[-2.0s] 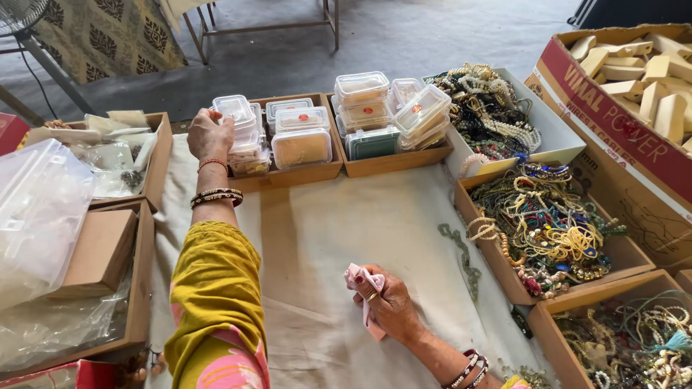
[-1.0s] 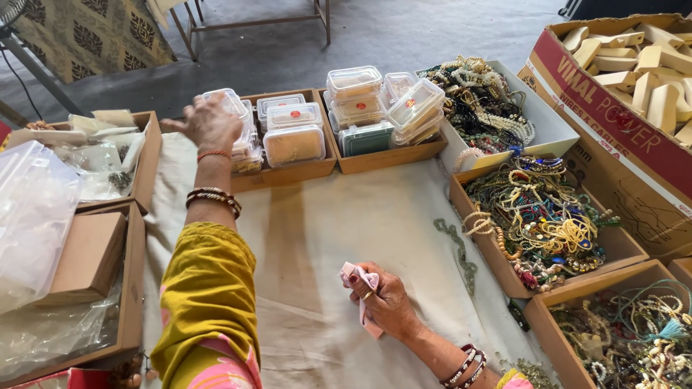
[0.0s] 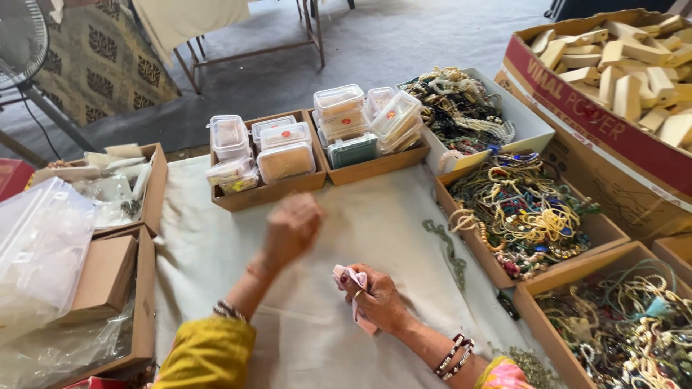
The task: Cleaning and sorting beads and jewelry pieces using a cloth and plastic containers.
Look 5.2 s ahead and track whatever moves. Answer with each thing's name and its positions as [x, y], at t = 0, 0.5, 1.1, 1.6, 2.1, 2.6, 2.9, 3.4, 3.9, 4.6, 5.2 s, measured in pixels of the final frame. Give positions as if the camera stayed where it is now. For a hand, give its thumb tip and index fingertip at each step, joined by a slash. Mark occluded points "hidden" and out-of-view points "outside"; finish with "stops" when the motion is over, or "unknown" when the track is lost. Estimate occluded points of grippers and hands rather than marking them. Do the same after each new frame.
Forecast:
pink cloth: [355, 292] [351, 291] [355, 289] [437, 234] [421, 242] [397, 264] [368, 292] [395, 256] [358, 279] [337, 282] [331, 291]
green bead strand: [449, 251] [449, 251] [449, 251] [418, 256] [389, 262] [361, 267] [358, 275] [366, 266] [381, 263] [403, 258] [398, 263]
left hand: [317, 217]/[316, 211] [335, 252]/[329, 225] [347, 302]/[341, 272] [365, 320]/[357, 284] [365, 321]/[355, 287] [349, 314]/[349, 302] [351, 315]/[344, 300] [333, 295]/[331, 287] [350, 321]/[357, 318] [341, 314]/[336, 296] [341, 316]/[338, 301]
right hand: [346, 281]/[342, 279] [342, 281]/[339, 280] [347, 279]/[344, 276] [431, 238]/[445, 229] [418, 243]/[423, 230] [389, 264]/[390, 250] [375, 289]/[361, 269] [402, 259]/[400, 249] [365, 293]/[350, 271] [351, 306]/[336, 284] [347, 324]/[330, 307]

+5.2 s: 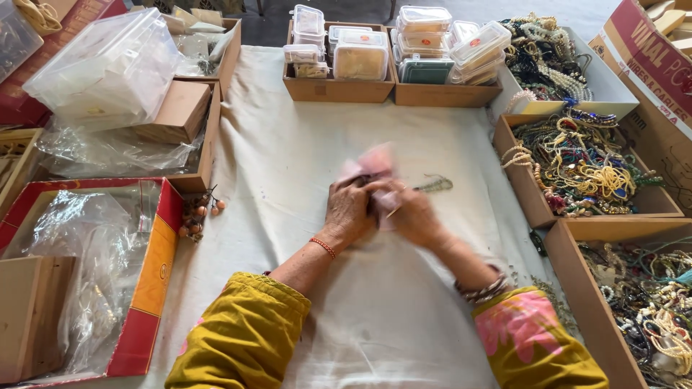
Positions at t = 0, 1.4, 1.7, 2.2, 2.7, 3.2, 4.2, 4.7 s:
pink cloth: [375, 176] [382, 192] [446, 171] [399, 176] [386, 188] [461, 171] [458, 179] [458, 179]
green bead strand: [430, 186] [432, 183] [415, 191] [391, 195] [454, 185] [411, 192] [415, 188] [379, 172]
left hand: [375, 205]/[375, 193] [374, 199]/[374, 190] [376, 201]/[377, 196] [378, 200]/[371, 197] [379, 201]/[373, 195] [361, 192]/[368, 184] [394, 203]/[391, 198] [368, 161]/[376, 144]
right hand: [381, 207]/[370, 189] [403, 196]/[387, 179] [449, 177]/[452, 164] [405, 185]/[413, 173] [395, 189]/[397, 179] [459, 173]/[473, 164] [434, 175]/[428, 164] [405, 189]/[400, 181]

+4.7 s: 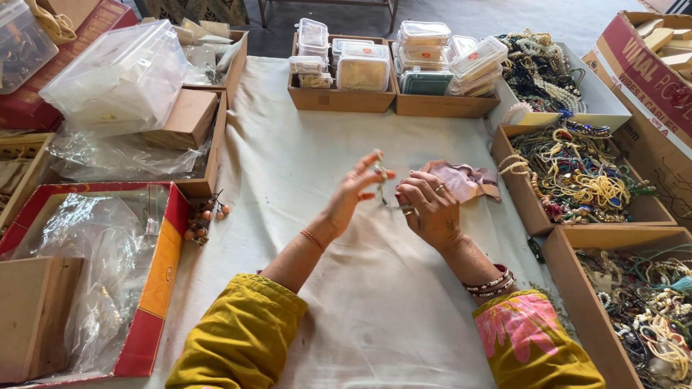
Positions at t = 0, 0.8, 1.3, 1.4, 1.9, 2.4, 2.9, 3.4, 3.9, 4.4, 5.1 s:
green bead strand: [381, 178] [421, 214] [407, 221] [409, 220] [388, 188] [387, 194] [390, 198] [395, 196] [387, 196] [397, 199] [392, 205]
left hand: [370, 167]/[377, 151] [416, 229]/[410, 225] [418, 233]/[410, 220] [418, 234]/[410, 225] [373, 174]/[382, 175] [382, 185]/[395, 191] [396, 203]/[397, 205] [395, 195]/[397, 204] [388, 201]/[388, 203] [392, 211]/[387, 206] [385, 209]/[377, 214]
right hand: [406, 195]/[402, 186] [414, 179]/[416, 175] [408, 184]/[409, 178] [407, 184]/[411, 177] [408, 196]/[408, 186] [393, 205]/[389, 198] [401, 195]/[396, 184] [408, 196]/[394, 179] [397, 205]/[393, 178] [407, 196]/[402, 190] [399, 204]/[395, 197]

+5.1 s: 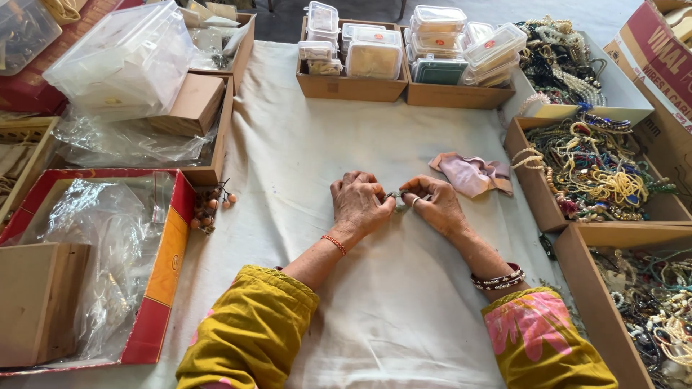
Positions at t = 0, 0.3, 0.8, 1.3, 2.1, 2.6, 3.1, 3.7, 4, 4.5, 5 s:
clear plastic bag: [107, 257] [107, 257] [107, 257] [107, 257] [107, 257] [107, 257] [111, 257] [119, 285] [110, 268] stops
left hand: [390, 201]/[382, 206] [388, 196]/[380, 180] [386, 183]/[381, 172] [402, 211]/[397, 205] [313, 170]/[307, 158] [139, 215]/[108, 203] [116, 181]/[115, 182] [168, 211]/[162, 193] [44, 159]/[43, 154] [1, 167]/outside outside/[1, 172]
right hand: [405, 197]/[401, 190] [417, 190]/[414, 182] [383, 213]/[382, 197] [370, 236]/[372, 222] [386, 217]/[391, 205] [389, 214]/[394, 204] [390, 213]/[395, 204] [392, 211]/[396, 202] stops

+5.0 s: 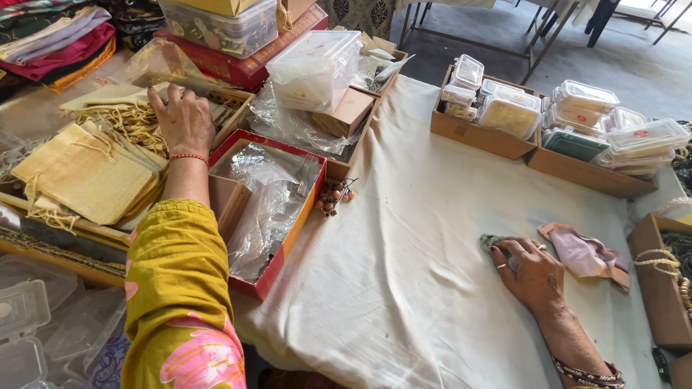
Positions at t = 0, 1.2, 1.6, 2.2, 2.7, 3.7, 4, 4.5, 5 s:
cream drawstring pouch: hidden [476, 177] [466, 223] [475, 223] [475, 220] [476, 224] [481, 225] [495, 229] [506, 235]
left hand: [197, 108]/[198, 118] [460, 161]/[456, 164] [470, 225]/[463, 215] [474, 219]/[475, 214] [475, 232]/[482, 224] [492, 248]/[491, 230] [494, 249]/[505, 229] [483, 236]/[500, 208] [490, 229]/[501, 211]
right hand: [495, 252]/[500, 245] [498, 248]/[501, 243] [505, 244]/[507, 238] [496, 248]/[495, 235] [494, 248]/[500, 234] [506, 230]/[498, 227] [498, 241]/[505, 234] [513, 241]/[517, 237] [508, 248]/[524, 227]

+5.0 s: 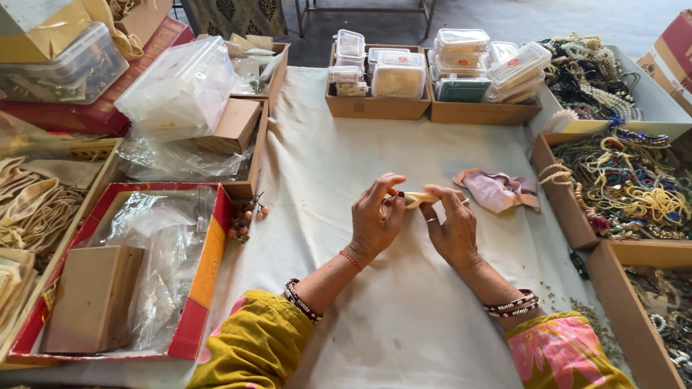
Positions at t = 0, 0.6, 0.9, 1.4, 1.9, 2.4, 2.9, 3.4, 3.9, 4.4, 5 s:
cream drawstring pouch: [415, 199] [408, 204] [405, 206] [403, 207] [399, 202] [401, 214] stops
left hand: [399, 198]/[401, 179] [398, 194]/[402, 190] [387, 196]/[380, 178] [381, 190]/[384, 172] [374, 197]/[367, 181] [379, 199]/[376, 196] [377, 199]/[374, 195] [373, 187]/[373, 185] [389, 201]/[397, 184] [399, 209]/[395, 204] [392, 209]/[375, 182]
right hand: [424, 210]/[429, 186] [432, 193]/[434, 179] [434, 197]/[442, 181] [428, 205]/[418, 192] [389, 236]/[396, 217] [420, 201]/[423, 198] [420, 213]/[415, 205] [420, 207]/[418, 201] [417, 209]/[412, 201] [418, 210]/[417, 204] [415, 212]/[422, 189]

